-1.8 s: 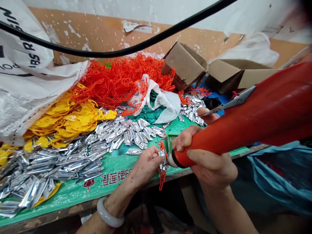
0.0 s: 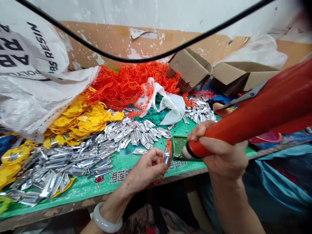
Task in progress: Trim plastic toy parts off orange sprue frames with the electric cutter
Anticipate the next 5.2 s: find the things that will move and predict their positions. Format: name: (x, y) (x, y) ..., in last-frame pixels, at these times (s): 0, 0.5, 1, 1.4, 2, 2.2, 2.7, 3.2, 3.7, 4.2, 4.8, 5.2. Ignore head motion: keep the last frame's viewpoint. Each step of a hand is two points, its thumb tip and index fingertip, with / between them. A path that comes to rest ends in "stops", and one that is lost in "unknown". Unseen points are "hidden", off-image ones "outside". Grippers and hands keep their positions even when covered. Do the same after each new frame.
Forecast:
red corded electric screwdriver: hidden (236, 100) (215, 78) stops
orange plastic toy frame: (165, 161) (169, 177) (165, 167) (158, 165) (154, 169) (155, 163) (159, 158) (162, 161) (168, 168) (172, 172) stops
silver toy side panel: hidden hidden hidden (186, 119) (161, 160) (163, 160) (166, 168) (164, 173) (169, 185) (174, 193) (173, 191) (171, 189)
left hand: (169, 165)/(168, 164) (156, 176)/(159, 183) (158, 166)/(155, 166) (157, 161)/(154, 156) (154, 165)/(158, 157) (156, 172)/(164, 156) (159, 166)/(163, 155) (157, 173)/(167, 166) (169, 189)/(172, 181) (172, 192)/(175, 186) (169, 188)/(173, 185) (168, 185)/(171, 184)
right hand: (201, 137)/(208, 131) (208, 115)/(217, 106) (186, 117)/(188, 115) (185, 119)/(187, 118) (161, 169)/(158, 144) (161, 169)/(157, 148) (169, 166)/(171, 166) (168, 173)/(167, 170) (174, 185)/(174, 180) (178, 193)/(179, 187) (176, 191)/(177, 186) (176, 189)/(175, 185)

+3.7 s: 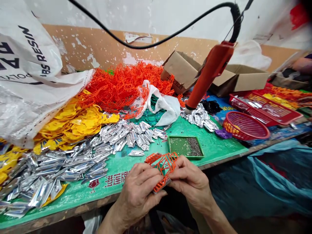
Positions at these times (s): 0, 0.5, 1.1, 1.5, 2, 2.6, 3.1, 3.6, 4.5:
orange plastic toy frame: (163, 168) (167, 172) (166, 171) (165, 171) (162, 169) (158, 170) (157, 168) (156, 169) (159, 180)
silver toy side panel: (163, 185) (169, 192) (168, 191) (166, 190) (164, 188) (161, 187) (161, 185) (160, 185) (158, 186)
left hand: (164, 189)/(167, 181) (167, 192)/(169, 185) (164, 188)/(168, 185) (163, 186)/(166, 185) (158, 183)/(162, 180) (150, 185)/(157, 187) (149, 183)/(156, 186) (148, 183)/(155, 171) (164, 188)/(175, 196)
right hand: (169, 185)/(168, 180) (173, 193)/(174, 187) (171, 191)/(172, 186) (171, 189)/(169, 184) (171, 182)/(166, 179) (171, 183)/(165, 177) (170, 180)/(164, 176) (167, 184)/(163, 181) (162, 187)/(165, 189)

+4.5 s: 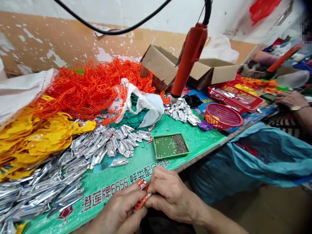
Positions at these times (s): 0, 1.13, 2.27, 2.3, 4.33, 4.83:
red corded electric screwdriver: (188, 62) (177, 78) (199, 64) (199, 64) (164, 58) (172, 69)
orange plastic toy frame: (142, 194) (131, 186) (130, 184) (130, 183) hidden hidden
silver toy side panel: (142, 201) (129, 179) (126, 177) (127, 177) hidden hidden
left hand: (148, 202)/(161, 208) (135, 177)/(137, 172) (132, 178)/(127, 179) (133, 178)/(129, 179) unknown
right hand: (145, 202)/(151, 201) (186, 81)/(200, 66) unknown

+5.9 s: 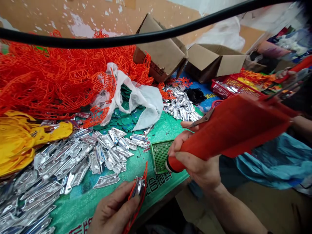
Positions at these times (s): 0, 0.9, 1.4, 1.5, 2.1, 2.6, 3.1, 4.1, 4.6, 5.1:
red corded electric screwdriver: (227, 132) (256, 129) hidden hidden hidden hidden hidden (232, 135) (226, 136) (222, 140)
orange plastic toy frame: (139, 196) (140, 203) (140, 214) (140, 214) (139, 221) (141, 220) (140, 219) (141, 198) stops
silver toy side panel: (138, 189) (139, 191) (142, 197) (141, 198) (142, 201) (143, 199) (142, 200) (139, 190) (139, 190) (136, 194)
left hand: (140, 193)/(143, 181) (146, 194)/(148, 180) (151, 203)/(156, 191) (151, 204)/(157, 192) (154, 206)/(159, 190) (153, 202)/(158, 190) (152, 206)/(155, 187) (141, 195)/(145, 183) (141, 193)/(143, 187) (142, 190)/(142, 192)
right hand: (172, 151)/(179, 149) (183, 147)/(191, 143) unknown

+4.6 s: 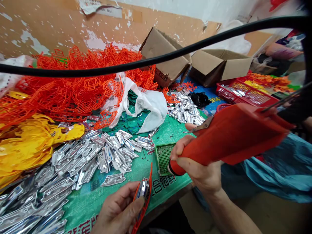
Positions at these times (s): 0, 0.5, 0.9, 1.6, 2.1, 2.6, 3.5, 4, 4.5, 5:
red corded electric screwdriver: (224, 138) (217, 138) (274, 134) hidden hidden hidden hidden hidden hidden hidden
orange plastic toy frame: (146, 197) (144, 198) (145, 205) (141, 215) (139, 218) (141, 203) (143, 200) (142, 200) (145, 199) (146, 201)
silver toy side panel: (143, 190) (140, 193) (144, 195) (142, 196) (139, 204) (141, 189) stops
left hand: (146, 193)/(147, 187) (147, 189)/(146, 192) (145, 196)/(147, 199) (146, 195)/(147, 199) (148, 198)/(144, 205) (144, 188)/(149, 179) (147, 199)/(151, 204) (147, 199)/(153, 202) (145, 203)/(149, 201) (146, 203)/(149, 203)
right hand: (174, 156)/(180, 146) (172, 155)/(184, 133) (199, 163)/(207, 158) (154, 223)/(164, 205) (142, 218)/(152, 185) (157, 212)/(166, 194) (169, 203)/(176, 186) (168, 208)/(175, 188) unknown

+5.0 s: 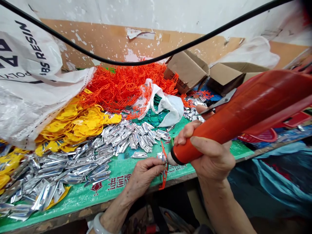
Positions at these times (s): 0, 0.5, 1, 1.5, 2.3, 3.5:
red corded electric screwdriver: (236, 117) (249, 110) (255, 115) (233, 119) (225, 120) hidden
orange plastic toy frame: (165, 166) (159, 162) (157, 164) (160, 162) (160, 161) (163, 164)
silver toy side panel: (161, 158) (156, 157) (160, 162) (162, 162) (162, 165) (163, 167)
left hand: (165, 167)/(167, 169) (162, 166)/(161, 170) (160, 170)/(161, 161) (164, 170)/(164, 165) (163, 170)/(165, 164) (165, 170)/(167, 174)
right hand: (190, 137)/(198, 127) (197, 132)/(202, 130) (196, 139)/(202, 136) (187, 141)/(194, 134) (184, 141)/(189, 135) unknown

